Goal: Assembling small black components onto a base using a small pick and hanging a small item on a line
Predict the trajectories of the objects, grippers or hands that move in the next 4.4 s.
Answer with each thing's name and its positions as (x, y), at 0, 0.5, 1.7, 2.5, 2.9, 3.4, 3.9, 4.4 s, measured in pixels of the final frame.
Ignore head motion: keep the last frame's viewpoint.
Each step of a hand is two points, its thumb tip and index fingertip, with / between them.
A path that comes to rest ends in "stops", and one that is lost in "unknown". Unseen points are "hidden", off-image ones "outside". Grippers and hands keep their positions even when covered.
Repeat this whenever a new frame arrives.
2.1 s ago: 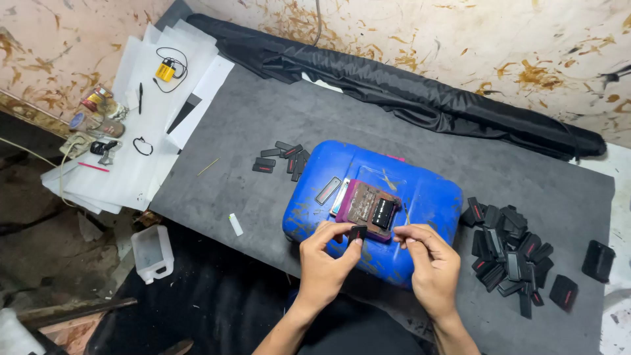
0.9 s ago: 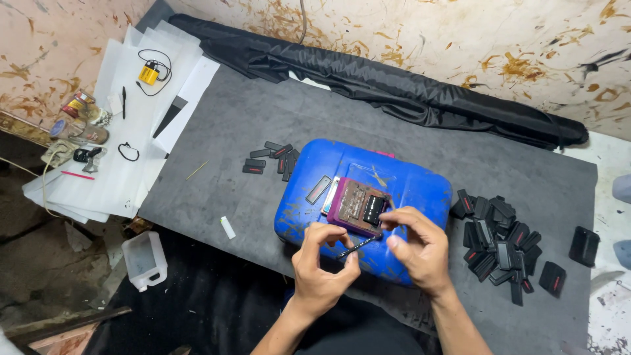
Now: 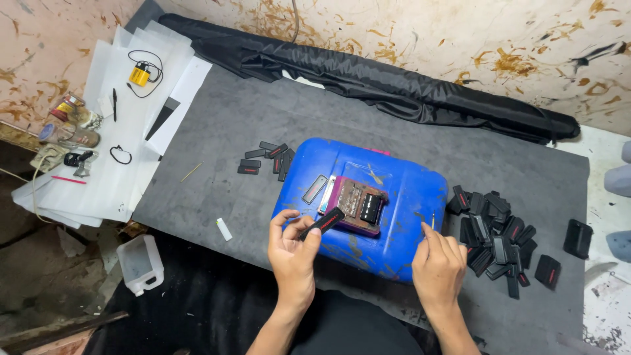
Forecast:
black tag with red lettering: (321, 224) (343, 238) (342, 239) (340, 235) (353, 238) (369, 250) (353, 237) (342, 236)
small thin pick: (433, 222) (386, 247) (370, 239) (384, 221) (391, 203) (377, 219) (444, 198) (374, 246)
left hand: (316, 230)/(297, 215) (334, 241)/(324, 235) (334, 241)/(326, 241) (334, 239)/(317, 231) (346, 245)/(327, 223) (357, 256)/(343, 227) (339, 244)/(326, 224) (335, 240)/(324, 228)
right hand: (431, 239)/(424, 224) (388, 247)/(389, 242) (373, 246)/(373, 243) (388, 229)/(388, 223) (392, 235)/(380, 227) (374, 251)/(376, 248) (426, 220)/(417, 208) (380, 266)/(382, 255)

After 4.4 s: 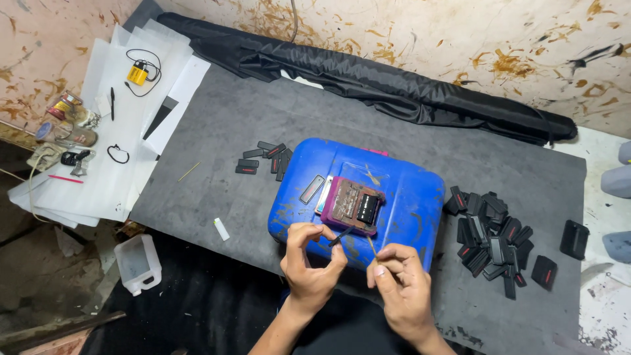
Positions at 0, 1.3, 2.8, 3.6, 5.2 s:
black tag with red lettering: (340, 237) (337, 238) (319, 237) (227, 341) hidden
small thin pick: (373, 248) (357, 247) (375, 210) hidden hidden
left hand: (333, 241)/(322, 229) (328, 247)/(310, 242) (306, 237)/(286, 220) outside outside
right hand: (379, 267)/(381, 256) (366, 263)/(367, 255) (366, 244)/(366, 229) (237, 351)/(237, 352) unknown

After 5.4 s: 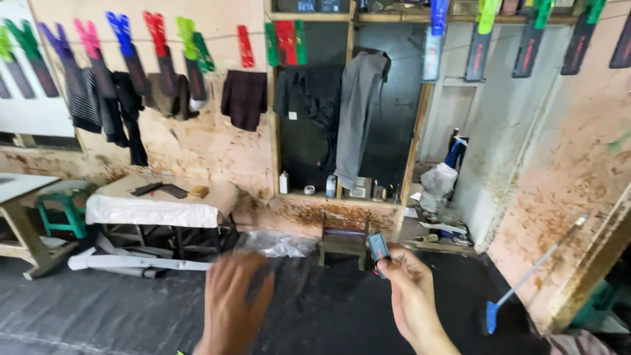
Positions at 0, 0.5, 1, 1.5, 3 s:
black tag with red lettering: (379, 250) (339, 162) (338, 110) (339, 92) (340, 70)
green clothespin: (300, 42) (300, 42) (300, 42) (333, 16) (339, 30)
left hand: (273, 274)/(267, 263) (292, 82)/(289, 26) (308, 47)/(299, 17) (347, 11)/(317, 31) (348, 14)/(307, 23)
right hand: (381, 264)/(381, 260) (341, 174)/(341, 178) (337, 122)/(339, 123) (338, 104)/(341, 108) (340, 79)/(343, 81)

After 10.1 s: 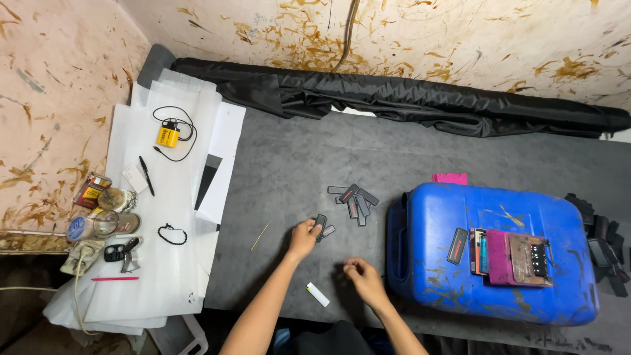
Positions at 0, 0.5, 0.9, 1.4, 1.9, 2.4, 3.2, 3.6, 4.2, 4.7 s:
black rectangular tag: (327, 232) (318, 236) (309, 239) (309, 248) hidden hidden hidden hidden hidden hidden
black rectangular tag: (319, 225) (301, 247) (303, 239) (300, 246) hidden hidden hidden hidden hidden hidden
black rectangular tag: hidden hidden hidden hidden (352, 221) (349, 225) (318, 249) (311, 251) hidden hidden
black rectangular tag: hidden hidden hidden hidden (353, 211) (353, 211) (353, 211) (355, 215) (313, 248) (296, 253)
black rectangular tag: hidden hidden hidden hidden hidden hidden (361, 210) (361, 210) (361, 210) (343, 217)
left hand: (320, 226)/(320, 230) (303, 249)/(304, 244) (310, 236)/(306, 233) (305, 247)/(308, 236) (311, 243)/(312, 238) (308, 242)/(313, 243) (311, 232)/(331, 241) (300, 233)/(320, 244) (312, 230)/(312, 237) (287, 234)/(305, 241)
right hand: (347, 268)/(344, 265) (328, 241)/(330, 237) (308, 261)/(308, 254) (348, 213)/(357, 207) (315, 252)/(317, 248) (352, 234)/(353, 217) (321, 258)/(316, 237) (355, 224)/(365, 217) (329, 241)/(331, 252) (346, 226)/(352, 226)

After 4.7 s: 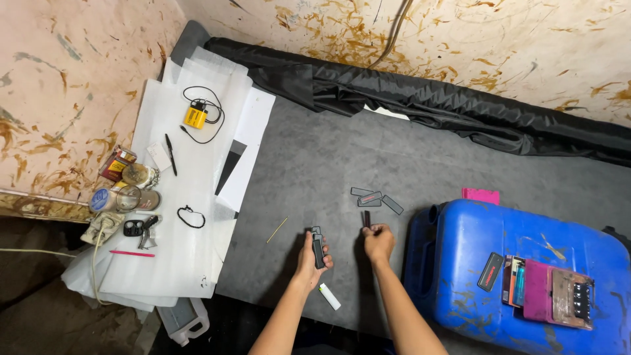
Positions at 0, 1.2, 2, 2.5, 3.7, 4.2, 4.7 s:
black rectangular tag: (366, 220) (307, 265) hidden hidden hidden hidden hidden
black rectangular tag: (371, 197) (366, 214) (321, 254) (307, 263) hidden hidden hidden
black rectangular tag: (369, 203) (369, 203) (369, 203) (363, 205) (336, 251) hidden hidden
black rectangular tag: (392, 204) (392, 204) (392, 204) (392, 204) (352, 242) (377, 291) outside
black rectangular tag: (361, 191) (361, 191) (361, 191) (361, 191) (352, 239) (373, 282) outside
left hand: (308, 231)/(324, 240) (308, 246)/(314, 254) (322, 233)/(332, 240) (314, 244)/(311, 251) (320, 232)/(341, 234) (363, 264)/(361, 266) (440, 353)/(428, 325)
right hand: (366, 229)/(372, 230) (367, 226)/(369, 220) (336, 259)/(326, 262) (365, 213)/(364, 202) (350, 246)/(355, 240) (369, 291)/(371, 269) outside/(443, 345)

